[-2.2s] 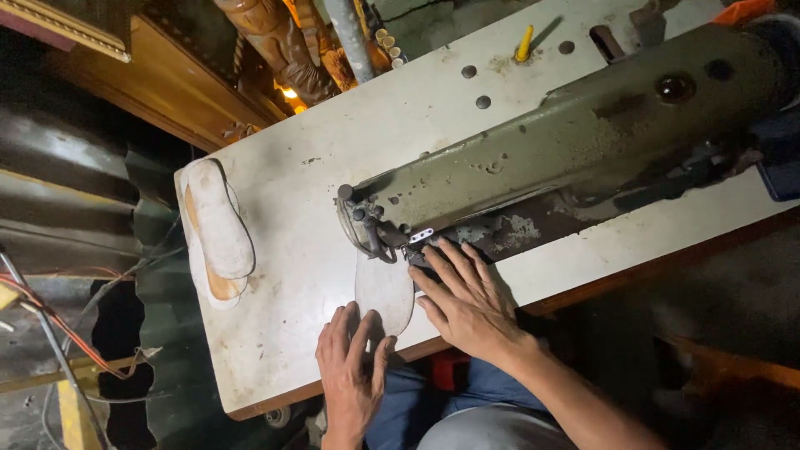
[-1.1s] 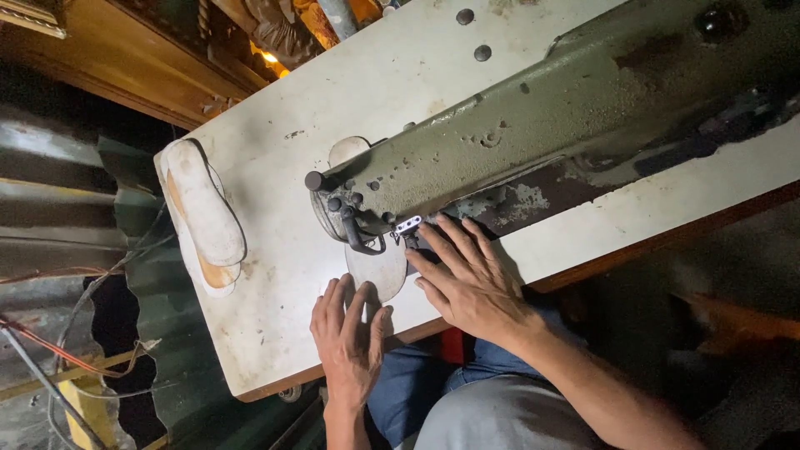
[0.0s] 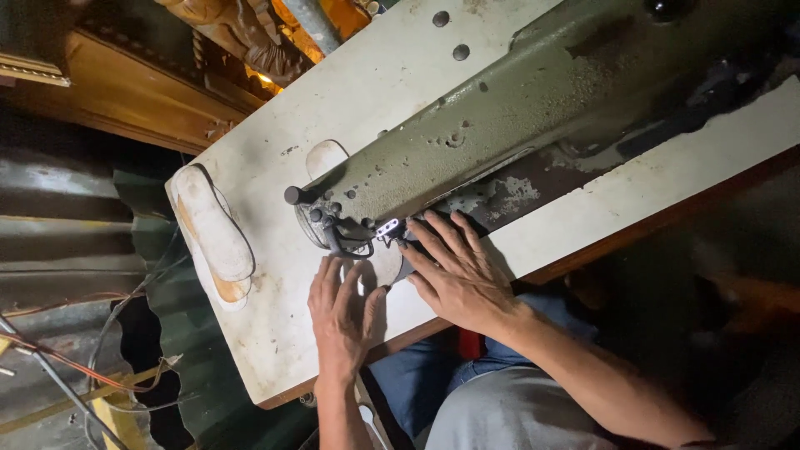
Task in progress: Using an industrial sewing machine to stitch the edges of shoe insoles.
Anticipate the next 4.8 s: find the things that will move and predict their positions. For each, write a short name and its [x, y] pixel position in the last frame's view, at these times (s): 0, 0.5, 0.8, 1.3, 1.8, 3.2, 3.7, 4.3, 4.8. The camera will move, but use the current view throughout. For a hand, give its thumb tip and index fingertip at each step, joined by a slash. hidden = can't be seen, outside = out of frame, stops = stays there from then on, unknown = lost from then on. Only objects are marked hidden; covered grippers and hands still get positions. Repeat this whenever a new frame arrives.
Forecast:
white shoe insole: [352, 215] [347, 211] [340, 214] [332, 223] [328, 234] [357, 295] [382, 299] [391, 298] [394, 291]
left hand: [381, 293]/[360, 266] [382, 286]/[363, 256] [385, 276]/[368, 257] [385, 273]/[367, 258] [380, 272]/[369, 256] [399, 324]/[373, 292] [432, 351]/[405, 316] [428, 368]/[403, 334] [421, 354]/[401, 325]

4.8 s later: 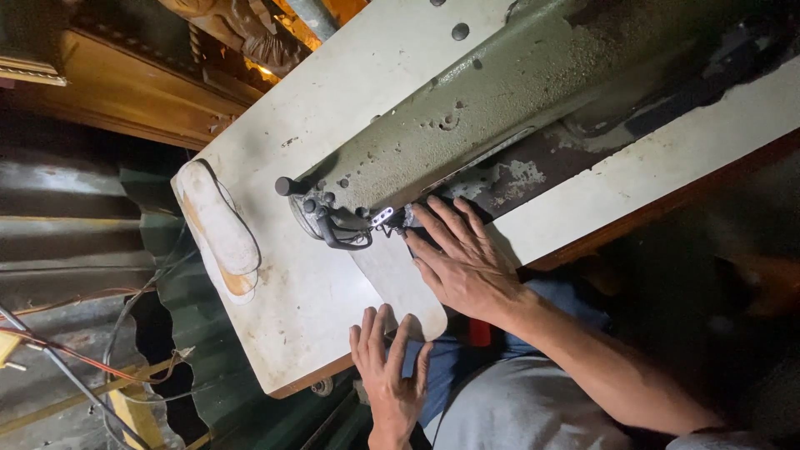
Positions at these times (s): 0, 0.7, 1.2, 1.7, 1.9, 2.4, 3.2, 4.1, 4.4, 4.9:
white shoe insole: [399, 281] [398, 267] [395, 253] [389, 234] [385, 228] [370, 207] [349, 184] [330, 197] [323, 224] [339, 274]
left hand: [428, 344]/[407, 316] [432, 324]/[403, 301] [427, 316]/[401, 293] [423, 298]/[391, 279] [419, 294]/[389, 275] [404, 285]/[383, 267] [397, 259]/[370, 236] [393, 252]/[356, 221] [395, 268]/[364, 245] [412, 289]/[382, 262]
right hand: [417, 262]/[404, 233] [436, 261]/[407, 236] stops

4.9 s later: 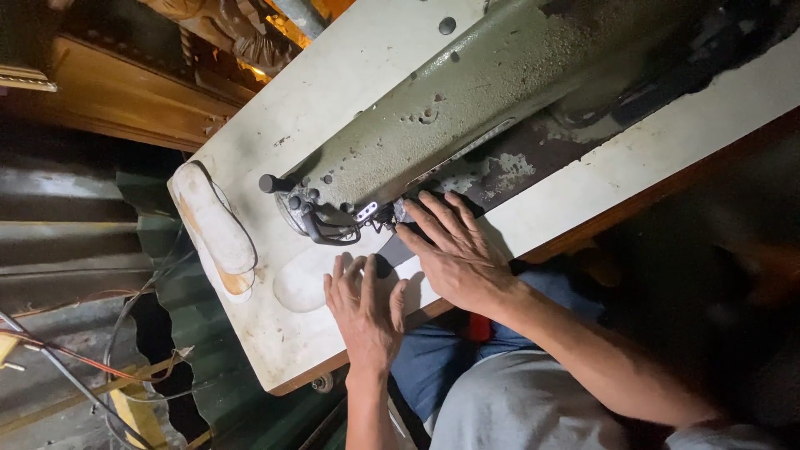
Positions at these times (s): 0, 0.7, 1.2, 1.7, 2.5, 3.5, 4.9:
white shoe insole: [329, 270] [350, 287] [385, 288] [393, 281] [388, 259] [373, 239] [347, 208]
left hand: [402, 283]/[371, 257] [376, 319]/[339, 298] [422, 354]/[389, 327] [428, 345]/[408, 322] [408, 329]/[399, 311] [397, 307]/[381, 289] [389, 286]/[374, 264]

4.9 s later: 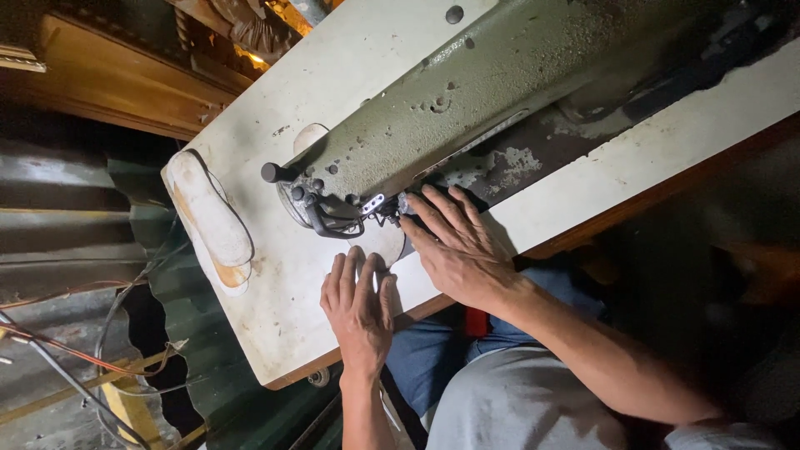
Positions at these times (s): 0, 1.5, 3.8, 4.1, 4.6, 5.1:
white shoe insole: [348, 200] [320, 200] [309, 278] [317, 280] [304, 297] [234, 271]
left hand: [390, 281]/[374, 258] [375, 250]/[348, 212] [356, 312]/[336, 324] [348, 333]/[337, 305] [346, 338]/[322, 329] [230, 336]/[213, 323]
right hand: [421, 247]/[401, 219] [413, 245]/[396, 219] [448, 256]/[436, 235] [431, 253]/[418, 236] [426, 256]/[415, 242] [420, 262]/[409, 246]

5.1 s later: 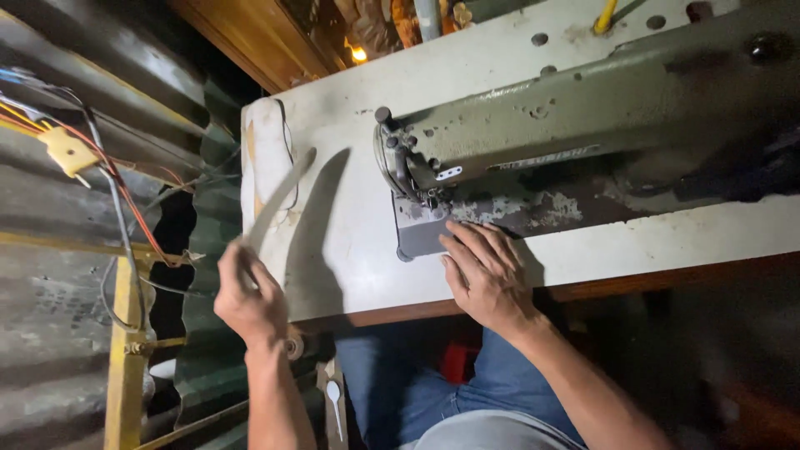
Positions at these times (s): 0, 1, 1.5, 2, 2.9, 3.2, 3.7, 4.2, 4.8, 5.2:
white shoe insole: [276, 206] [259, 177] hidden hidden [255, 170] stops
white shoe insole: hidden hidden outside outside outside outside outside outside outside [745, 310]
left hand: [249, 259]/[241, 241] [284, 209]/[277, 203] unknown
right hand: [444, 255]/[439, 238] [449, 250]/[445, 238] [541, 346]/[536, 320] outside [742, 426]/[768, 418] outside unknown

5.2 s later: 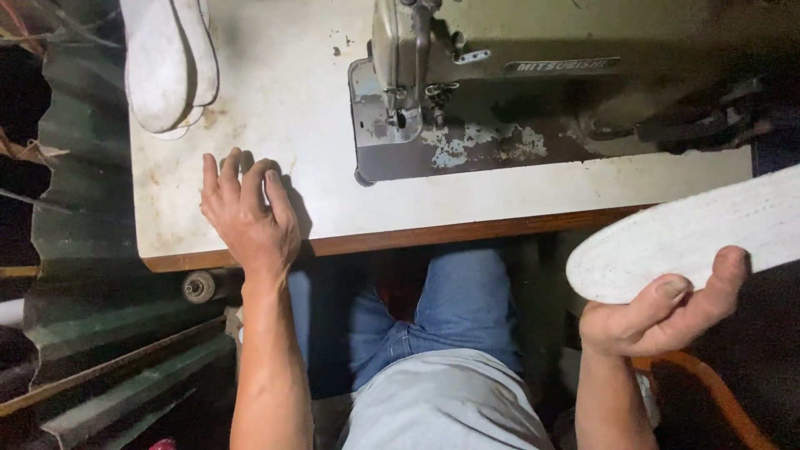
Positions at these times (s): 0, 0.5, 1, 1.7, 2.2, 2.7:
white shoe insole: [700, 235] [544, 241] [400, 251] [400, 216] [391, 216] [395, 212]
left hand: [266, 173]/[270, 166] [269, 173]/[271, 167] [277, 177]/[276, 166] [393, 184]/[386, 153] [380, 179]/[384, 142] [412, 200]/[395, 149]
right hand: [672, 284]/[728, 257] [523, 302]/[533, 274] [420, 278]/[406, 254] [442, 224]/[437, 201] [555, 150]/[547, 131] [530, 144]/[518, 132]

